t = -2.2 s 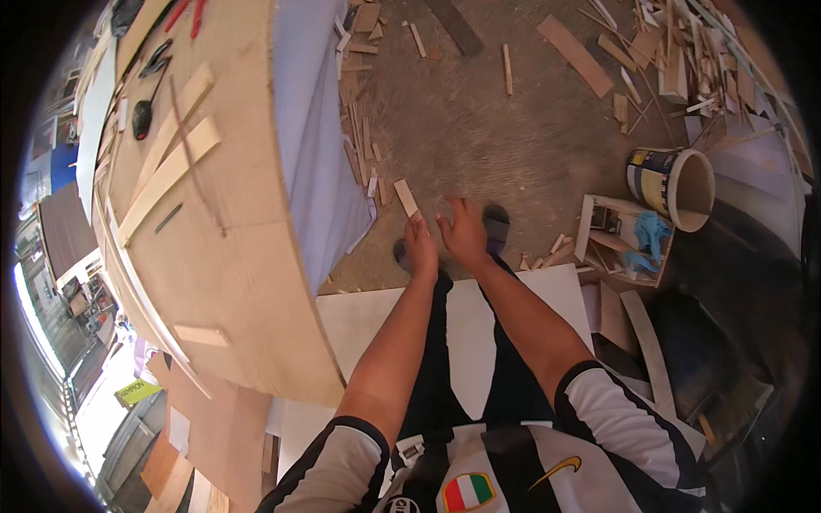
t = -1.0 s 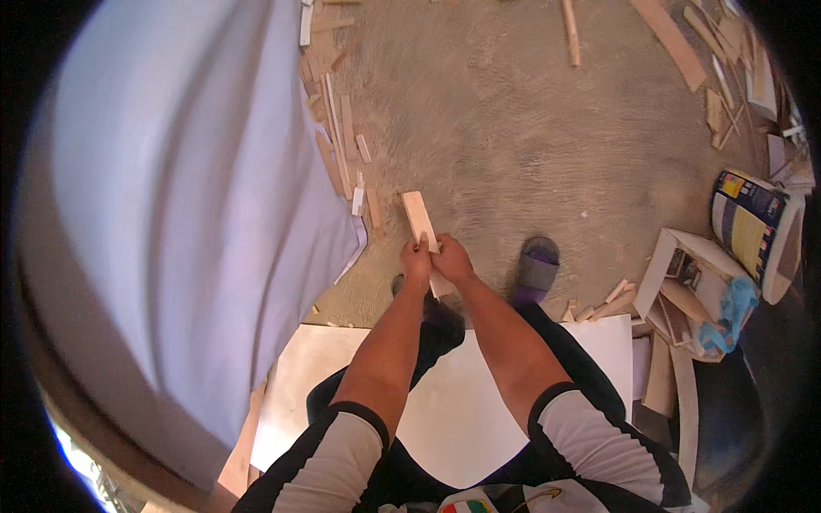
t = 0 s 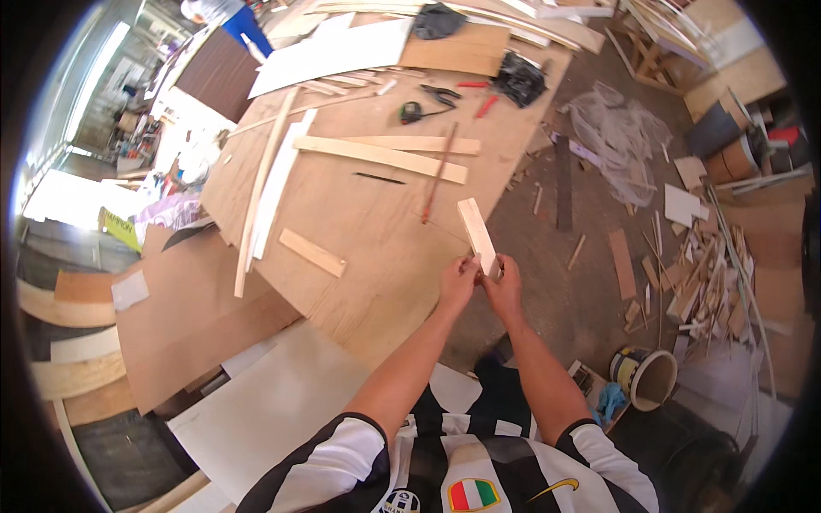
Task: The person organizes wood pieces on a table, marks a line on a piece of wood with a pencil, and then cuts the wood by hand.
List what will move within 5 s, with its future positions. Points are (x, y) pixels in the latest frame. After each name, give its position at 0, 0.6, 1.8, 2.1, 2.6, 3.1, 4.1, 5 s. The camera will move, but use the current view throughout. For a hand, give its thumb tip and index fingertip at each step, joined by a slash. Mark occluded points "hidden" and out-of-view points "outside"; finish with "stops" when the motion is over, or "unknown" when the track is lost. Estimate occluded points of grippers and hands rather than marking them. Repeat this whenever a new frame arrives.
short wooden slat: (478, 237) (347, 207) stops
long pale wooden strip: (260, 183) (260, 183) (259, 167) (270, 168) stops
medium wooden plank with glossy patch: (381, 155) (381, 155) (381, 155) (381, 155) (377, 160) (371, 176) (369, 191) (368, 189)
medium wooden plank: (404, 144) (404, 144) (404, 144) (404, 144) (404, 144) (404, 144) (377, 159) (380, 157)
reddish hacksaw blade: (440, 172) (440, 172) (385, 133) (399, 139) stops
left hand: (478, 259)/(474, 264) (310, 257)/(297, 254) (258, 252)/(258, 252) (263, 256)/(272, 268) (266, 257)/(275, 271) (264, 256)/(276, 270) (266, 260)/(275, 276) (267, 261)/(280, 272)
right hand: (482, 277)/(497, 257) (369, 233)/(378, 210) (388, 159)/(390, 139) (374, 171)/(378, 148) (385, 166)/(389, 156) (382, 172)/(397, 182) (369, 163)/(373, 153) (356, 197)/(361, 180)

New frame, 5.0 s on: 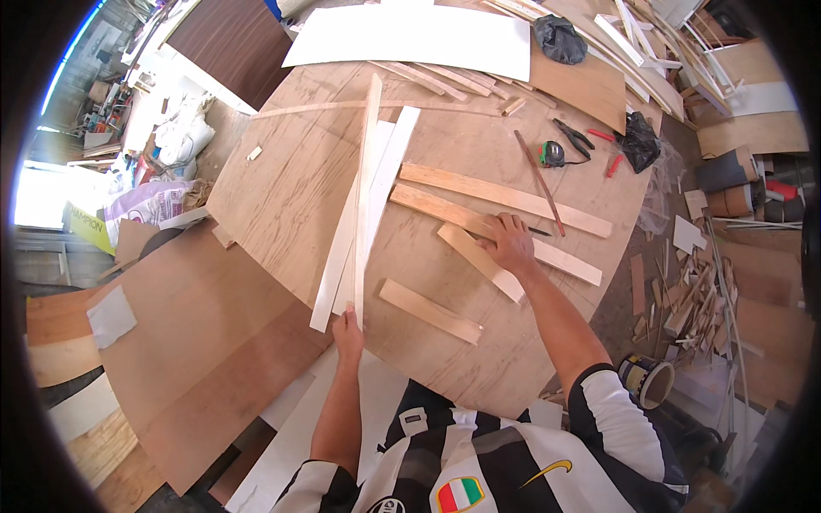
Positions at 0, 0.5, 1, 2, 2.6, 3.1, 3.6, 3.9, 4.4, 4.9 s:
short wooden slat: (481, 263) (481, 263) (481, 263) (481, 263) (481, 263) (481, 263) (454, 263) (436, 277) (462, 246) (462, 246)
short wooden slat: (431, 312) (431, 312) (431, 312) (431, 312) (431, 312) (431, 312) (431, 312) (418, 273) (479, 238) (479, 238)
long pale wooden strip: (364, 192) (324, 203) (416, 299) (431, 299) (410, 316) (417, 321) (435, 305) (405, 310) (433, 311) (443, 328)
medium wooden plank with glossy patch: (495, 231) (491, 213) (491, 333) (538, 347) (496, 337) (473, 309) (483, 292) (471, 312) (483, 282) (491, 328)
left hand: (349, 306)/(361, 316) (351, 279)/(362, 289) (447, 320)/(449, 308) (410, 290)/(423, 289) (398, 310)/(403, 307) (399, 312)/(402, 310) (414, 298)/(420, 295) (412, 313)/(411, 309) (420, 306)/(420, 302) (423, 328)/(410, 321)
right hand: (484, 241)/(491, 220) (501, 250)/(514, 223) (499, 356)/(508, 325) (541, 361)/(536, 336) (493, 352)/(502, 328) (457, 320)/(463, 296) (480, 294)/(487, 272) (453, 315)/(460, 290) (470, 277)/(474, 257) (464, 337)/(470, 310)

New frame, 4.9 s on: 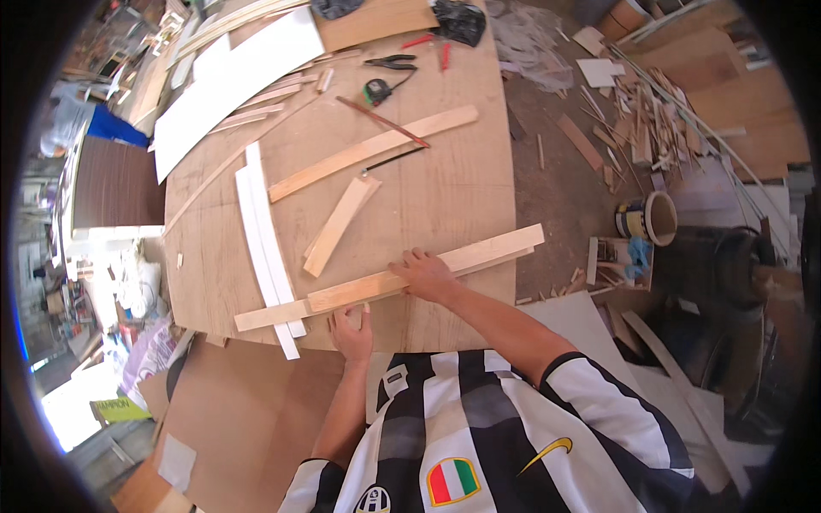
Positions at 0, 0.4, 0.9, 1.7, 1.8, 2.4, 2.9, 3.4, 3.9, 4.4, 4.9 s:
long pale wooden strip: (378, 296) (296, 313) (393, 291) (389, 290) (389, 290) (384, 288) (370, 285) (307, 255) (279, 214) (290, 227) (308, 170)
medium wooden plank with glossy patch: (426, 269) (433, 271) (432, 274) (425, 274) (424, 275) (419, 275) (412, 273) (360, 271) (335, 244) (351, 256) (364, 220)
left hand: (368, 307)/(355, 308) (421, 293)/(410, 256) (432, 288)/(423, 266) (417, 291)/(410, 266) (417, 291)/(410, 266) (420, 289)/(398, 270) (334, 294)/(344, 287) (270, 271)/(275, 257) (236, 217)/(246, 204) (212, 214)/(233, 196) (259, 135)/(281, 134)
right hand: (407, 292)/(394, 266) (462, 268)/(468, 231) (522, 260)/(527, 226) (522, 260)/(518, 232) (523, 260)/(519, 234) (529, 254)/(524, 237) (530, 257)/(526, 239) (501, 287)/(503, 265) (478, 298)/(477, 275) (493, 307)/(483, 287) (487, 323)/(473, 285)

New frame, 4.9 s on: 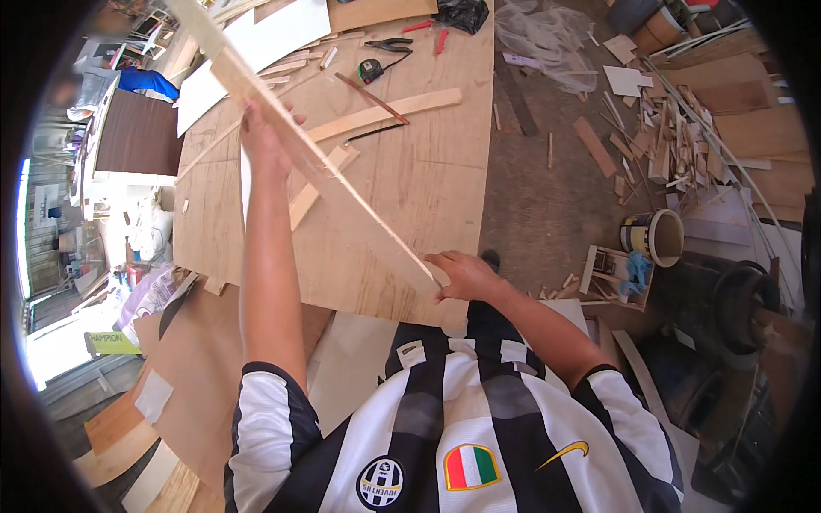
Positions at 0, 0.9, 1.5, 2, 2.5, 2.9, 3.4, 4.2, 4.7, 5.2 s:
long pale wooden strip: (293, 135) (448, 169) (451, 222) (451, 224) (441, 219) (442, 218) (441, 219) stops
medium wooden plank with glossy patch: (323, 180) (425, 192) (401, 234) (407, 228) (392, 227) (385, 228) (383, 228) (399, 230) stops
left hand: (244, 103)/(266, 103) (435, 178)/(423, 185) (468, 209)/(458, 202) (386, 220)/(369, 208) (299, 253)/(291, 253) (305, 253)/(299, 253) (304, 253)/(300, 254) (293, 257)/(289, 257) (285, 259)/(280, 261) (284, 256)/(281, 262)
right hand: (437, 299)/(431, 259) (480, 221)/(485, 229) (478, 211)/(474, 193) (480, 222)/(471, 201) (444, 227)/(429, 196) (416, 230)/(405, 206) (415, 230)/(404, 207) (406, 230)/(400, 212) (406, 234)/(402, 209) (422, 231)/(420, 205)

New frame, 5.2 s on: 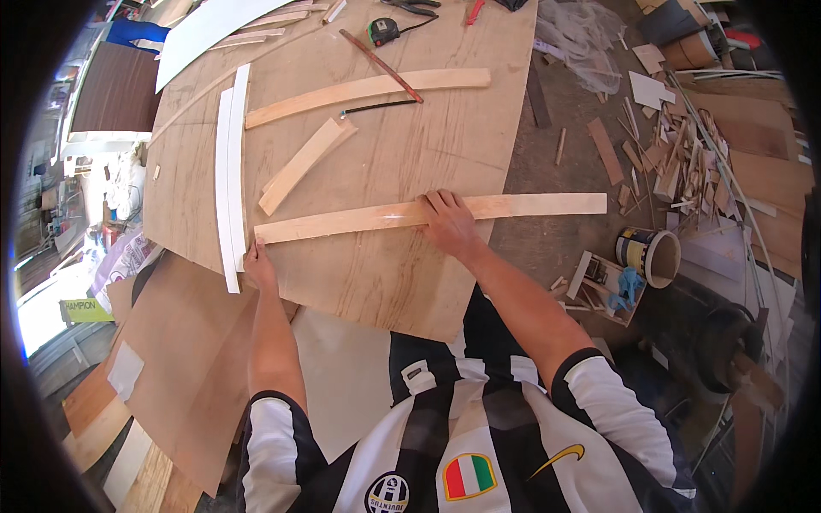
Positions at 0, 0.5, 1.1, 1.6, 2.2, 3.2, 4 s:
long pale wooden strip: (434, 213) (432, 214) (432, 221) (435, 231) stops
dark pencil: (380, 106) (380, 106) (380, 106) (370, 111) (516, 161) (532, 225) (531, 226)
left hand: (258, 238)/(255, 243) (269, 231)/(253, 233) (400, 178)/(377, 163) (401, 186)/(380, 166) (399, 185)/(377, 167) (394, 181)/(372, 164) (394, 181)/(371, 164)
right hand: (419, 229)/(420, 199) (421, 228)/(419, 201) (420, 213)/(419, 191) (388, 127)/(385, 112) (501, 152)/(504, 148) (511, 213)/(514, 207) (512, 215)/(514, 212)

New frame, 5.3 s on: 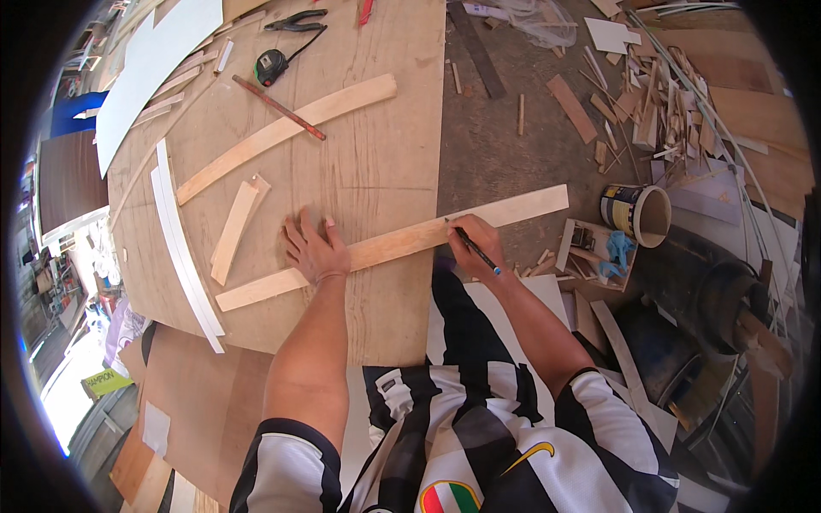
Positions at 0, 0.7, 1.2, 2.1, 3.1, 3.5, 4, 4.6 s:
short wooden slat: (235, 230) (235, 230) (235, 230) (235, 230) (235, 230) (235, 230) (241, 224) (209, 107)
short wooden slat: (254, 205) (254, 205) (254, 205) (254, 205) (254, 205) (254, 205) (256, 227) (224, 111)
medium wooden plank with glossy patch: (336, 260) (336, 260) (336, 260) (336, 260) (294, 245) (248, 183) (230, 169) (226, 170)
dark pencil: (473, 246) (478, 263) (481, 252) (477, 263) (373, 249) (284, 185) (291, 133) (275, 150)
right hand: (454, 232)/(455, 227) (459, 247)/(461, 247) (462, 238)/(463, 233) (460, 254)/(462, 253) (374, 244)/(364, 214) (292, 192)/(291, 165) (300, 146)/(308, 134) (293, 143)/(296, 132)

